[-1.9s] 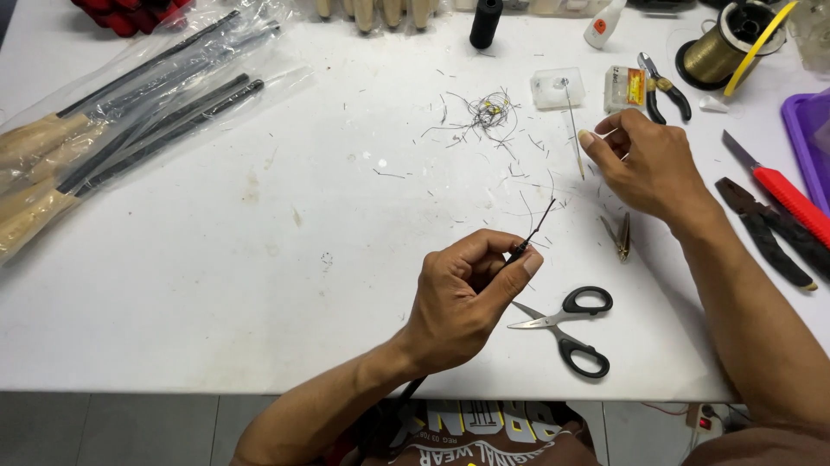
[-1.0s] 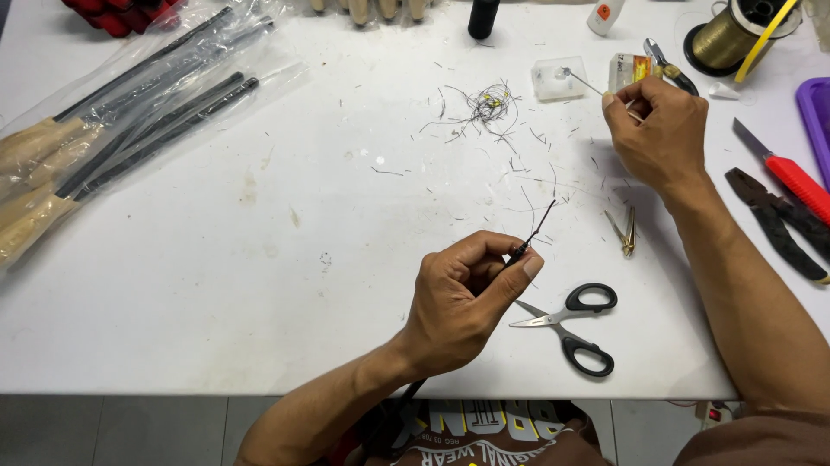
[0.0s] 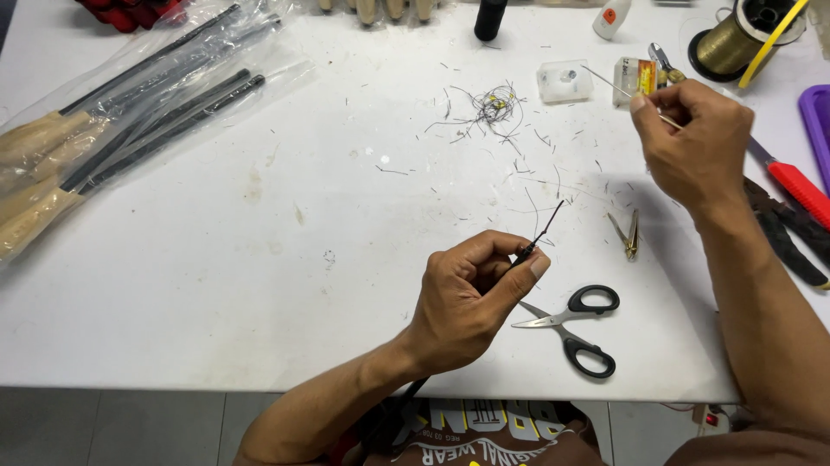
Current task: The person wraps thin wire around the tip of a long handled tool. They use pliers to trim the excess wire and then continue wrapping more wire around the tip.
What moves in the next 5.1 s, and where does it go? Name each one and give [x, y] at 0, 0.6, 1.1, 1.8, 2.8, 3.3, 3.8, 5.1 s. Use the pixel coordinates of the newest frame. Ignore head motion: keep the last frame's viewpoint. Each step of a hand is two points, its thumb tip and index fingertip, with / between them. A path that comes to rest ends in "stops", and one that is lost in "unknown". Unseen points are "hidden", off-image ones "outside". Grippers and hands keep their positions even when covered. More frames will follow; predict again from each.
thin metal applicator needle: [630, 97] [604, 302] [587, 296] [586, 296] [637, 85] [570, 113] stops
brass nail clipper: [628, 237] [628, 237] [628, 237] [628, 237] [628, 237] [628, 237] [628, 237] [633, 215]
left hand: [539, 264]/[536, 270] [535, 262]/[533, 266] [535, 262]/[530, 265] [534, 262]/[531, 264] [537, 261]/[532, 266] [536, 261]/[533, 268] [537, 261]/[533, 268] [535, 256]/[539, 229]
right hand: [636, 97]/[641, 112] [652, 327]/[661, 318] [636, 318]/[646, 313] [639, 316]/[644, 313] [642, 110]/[646, 116] [569, 126]/[577, 133] [601, 181]/[622, 171] [618, 221]/[631, 227]

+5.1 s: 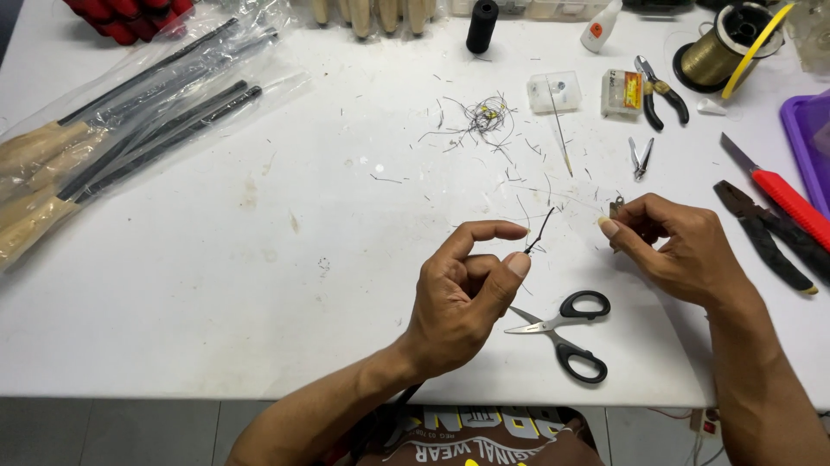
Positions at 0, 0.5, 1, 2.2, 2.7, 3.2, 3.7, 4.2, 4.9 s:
long black rod with wooden handle: [419, 383] [424, 377] [431, 370] [434, 368] [433, 370] [430, 374] [419, 382] [413, 387] [425, 364]
brass nail clipper: [617, 223] [607, 256] [585, 281] [570, 288] [568, 289] [568, 288] [592, 256] stops
left hand: [522, 262]/[526, 236] [542, 279]/[532, 261] [541, 279]/[546, 278] [542, 287]/[546, 282] [542, 286]/[545, 282] [541, 283]/[545, 280] [538, 277]/[543, 273] [534, 274]/[541, 265] [543, 243]/[543, 221]
right hand: [606, 228]/[618, 234] [616, 275]/[608, 268] [582, 316]/[639, 286] [572, 317]/[621, 300] [571, 318]/[617, 301] [575, 314]/[614, 295] [576, 264]/[591, 233] [428, 399]/[429, 393] [410, 366]/[405, 390]

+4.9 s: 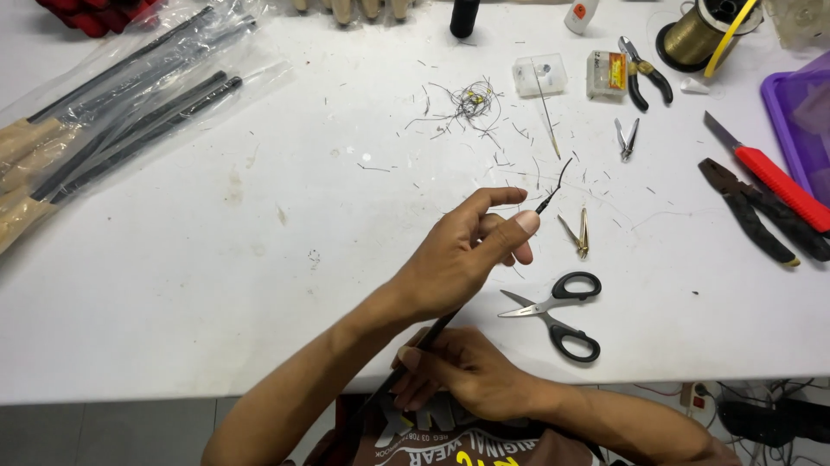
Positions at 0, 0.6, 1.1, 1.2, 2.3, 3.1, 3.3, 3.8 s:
long black rod with wooden handle: [418, 349] [402, 345] [434, 303] [439, 298] [448, 290] [443, 267] [442, 247] [411, 218]
thin wire offcut: hidden hidden hidden [377, 194] [303, 207] [374, 196] stops
left hand: [531, 222]/[530, 203] [452, 215]/[425, 205] [369, 222]/[366, 183] [359, 228]/[364, 159] [297, 211]/[293, 228] [400, 240]/[389, 182] [408, 293]/[404, 228] [374, 225]/[387, 215]
right hand: [403, 353]/[399, 377] [457, 303]/[432, 321] [502, 270]/[472, 282] [506, 266]/[474, 278] [513, 261]/[483, 272] [510, 245]/[482, 260] [507, 231]/[481, 247] [522, 301]/[495, 296]

